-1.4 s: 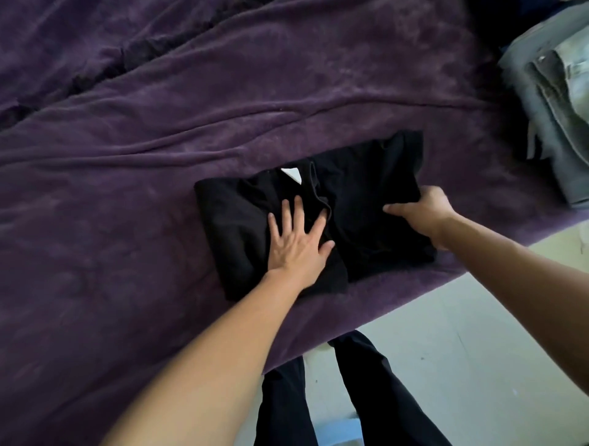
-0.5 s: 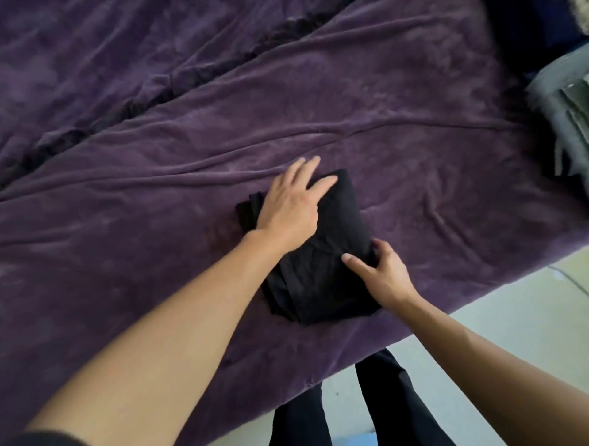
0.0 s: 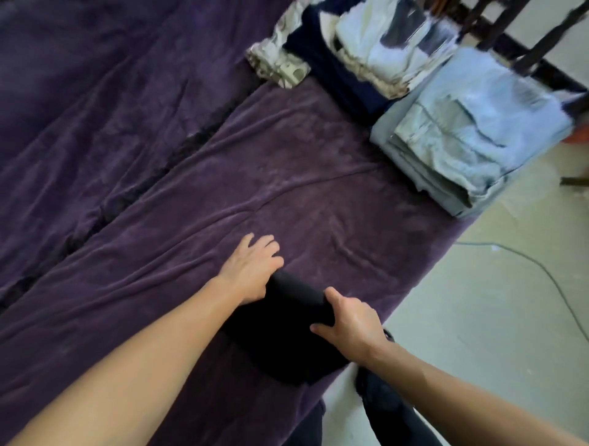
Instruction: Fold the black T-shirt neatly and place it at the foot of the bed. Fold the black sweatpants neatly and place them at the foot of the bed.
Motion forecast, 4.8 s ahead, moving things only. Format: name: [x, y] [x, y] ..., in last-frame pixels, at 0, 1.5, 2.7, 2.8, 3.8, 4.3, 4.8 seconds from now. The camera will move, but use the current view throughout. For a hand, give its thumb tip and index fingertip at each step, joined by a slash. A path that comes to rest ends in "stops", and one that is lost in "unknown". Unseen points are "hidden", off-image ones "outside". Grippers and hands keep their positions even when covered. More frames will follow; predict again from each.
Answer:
black T-shirt: [283, 326] [511, 85] [487, 98] stops
left hand: [262, 280]/[278, 264] [510, 150]/[505, 143] outside outside unknown
right hand: [311, 324]/[332, 307] [574, 94]/[557, 92] [378, 298]/[365, 288] [326, 417]/[319, 394] outside outside outside

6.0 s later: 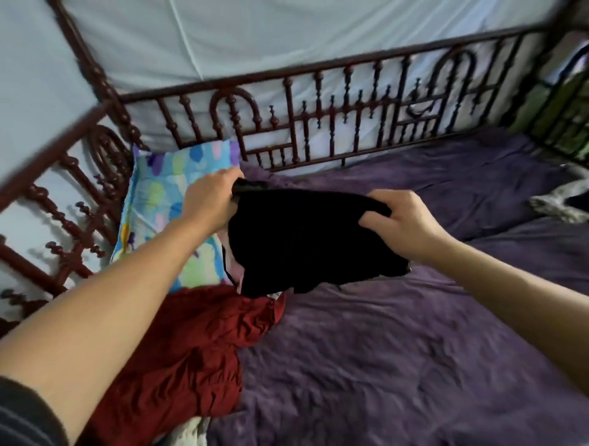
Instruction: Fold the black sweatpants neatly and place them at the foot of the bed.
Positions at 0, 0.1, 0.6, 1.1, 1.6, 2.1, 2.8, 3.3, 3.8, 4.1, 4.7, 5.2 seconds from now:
black sweatpants with pink stripes: [308, 239] [325, 224] [484, 156] [585, 282] outside [568, 324] [541, 304] [511, 300] [504, 294] [504, 301] [516, 298] [518, 308]
left hand: [235, 194]/[242, 181] [236, 156]/[237, 143] outside outside outside [532, 250]/[527, 250] [440, 263]/[431, 253] [387, 282]/[384, 279] [369, 260]/[360, 275] [358, 278]/[355, 279] [401, 328]/[397, 331] [431, 353]/[427, 341]
right hand: [362, 217]/[368, 221] [388, 185]/[392, 191] outside outside outside outside [572, 257]/[578, 249] [462, 304]/[448, 283] [452, 302]/[441, 285] [440, 294]/[435, 295] [499, 341]/[491, 329] [574, 374]/[561, 353]

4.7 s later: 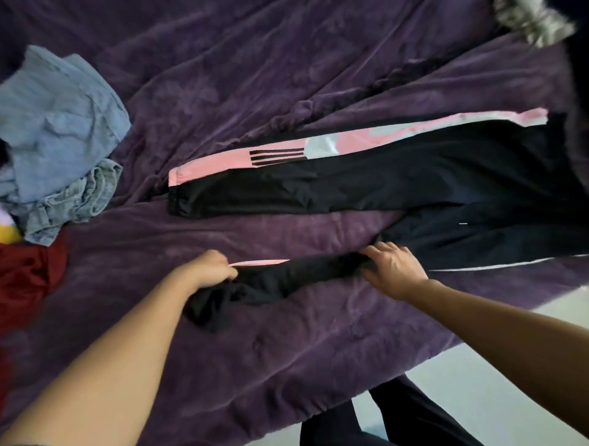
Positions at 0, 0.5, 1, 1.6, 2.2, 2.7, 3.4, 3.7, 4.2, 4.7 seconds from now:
black sweatpants with pink stripes: [405, 202] [413, 205] [403, 210] [381, 214] [403, 209] [450, 224] [461, 177] [437, 174] [419, 182] [372, 179]
left hand: [233, 275]/[229, 277] [280, 289]/[280, 272] [233, 269]/[215, 272] [162, 281]/[130, 275] [416, 294]/[418, 270] [476, 304]/[467, 298] [433, 136]/[427, 127] [413, 189]/[405, 180] [299, 319]/[287, 305] [203, 262]/[202, 263]
right hand: [362, 271]/[360, 250] [440, 283]/[437, 258] [406, 267]/[402, 260] [352, 284]/[341, 252] [550, 269]/[534, 243] outside outside [566, 160]/[557, 149] [433, 215]/[423, 215] [328, 190]/[327, 188]

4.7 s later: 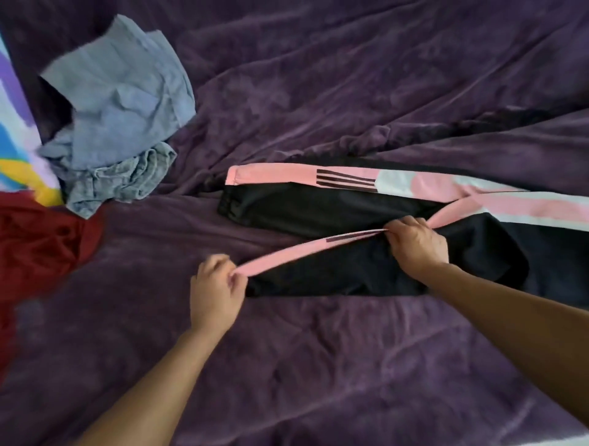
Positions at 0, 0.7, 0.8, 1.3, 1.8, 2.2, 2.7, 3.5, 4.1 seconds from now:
black sweatpants with pink stripes: [451, 235] [427, 218] [438, 221] outside [558, 244] outside [510, 223] [509, 252] outside
left hand: [238, 278]/[237, 279] [237, 182]/[216, 177] [239, 168]/[214, 160] [511, 230]/[493, 188] [466, 269]/[457, 237] [474, 254]/[457, 233] [340, 242]/[327, 234] [420, 219]/[418, 211] outside
right hand: [388, 230]/[386, 226] [382, 233]/[393, 209] [411, 239]/[425, 215] [586, 274]/outside outside outside [406, 228]/[408, 213] [491, 252]/[499, 244] outside

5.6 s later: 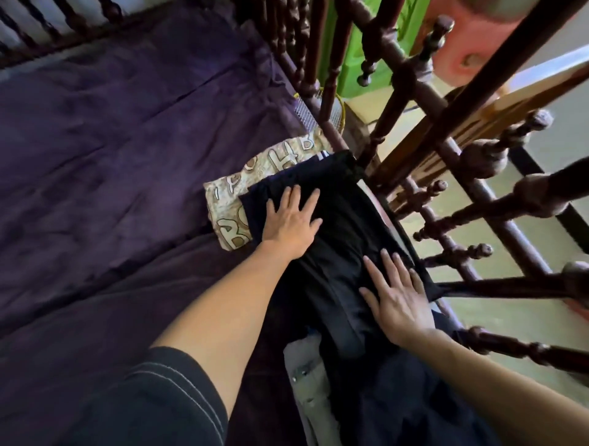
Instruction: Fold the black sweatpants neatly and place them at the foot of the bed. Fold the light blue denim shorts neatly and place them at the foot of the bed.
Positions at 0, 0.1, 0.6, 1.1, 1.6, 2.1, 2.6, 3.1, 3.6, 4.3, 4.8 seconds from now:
black sweatpants with pink stripes: [345, 248] [348, 248] [333, 216] stops
left hand: [318, 216]/[313, 187] [311, 222]/[307, 193] [236, 440]/[232, 411] unknown
right hand: [364, 287]/[368, 256] [363, 286]/[368, 254] [359, 399]/[360, 378] unknown

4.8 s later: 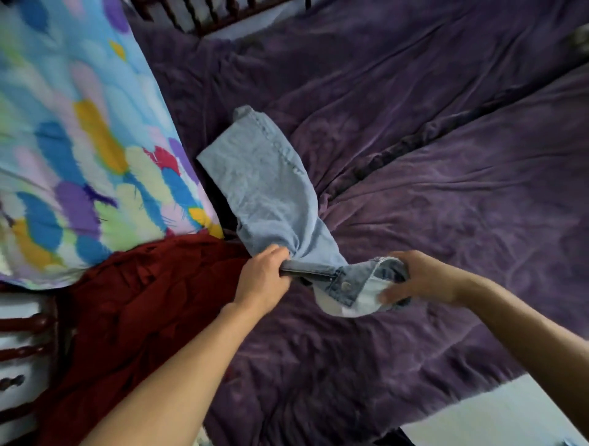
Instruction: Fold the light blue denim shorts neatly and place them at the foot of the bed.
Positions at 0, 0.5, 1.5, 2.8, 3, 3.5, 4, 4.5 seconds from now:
light blue denim shorts: [290, 221] [291, 251] [396, 196] [496, 159] [578, 140] [512, 112] [588, 162] outside
left hand: [285, 276]/[285, 270] [294, 312]/[283, 257] unknown
right hand: [379, 301]/[377, 284] [326, 265]/[322, 267] unknown

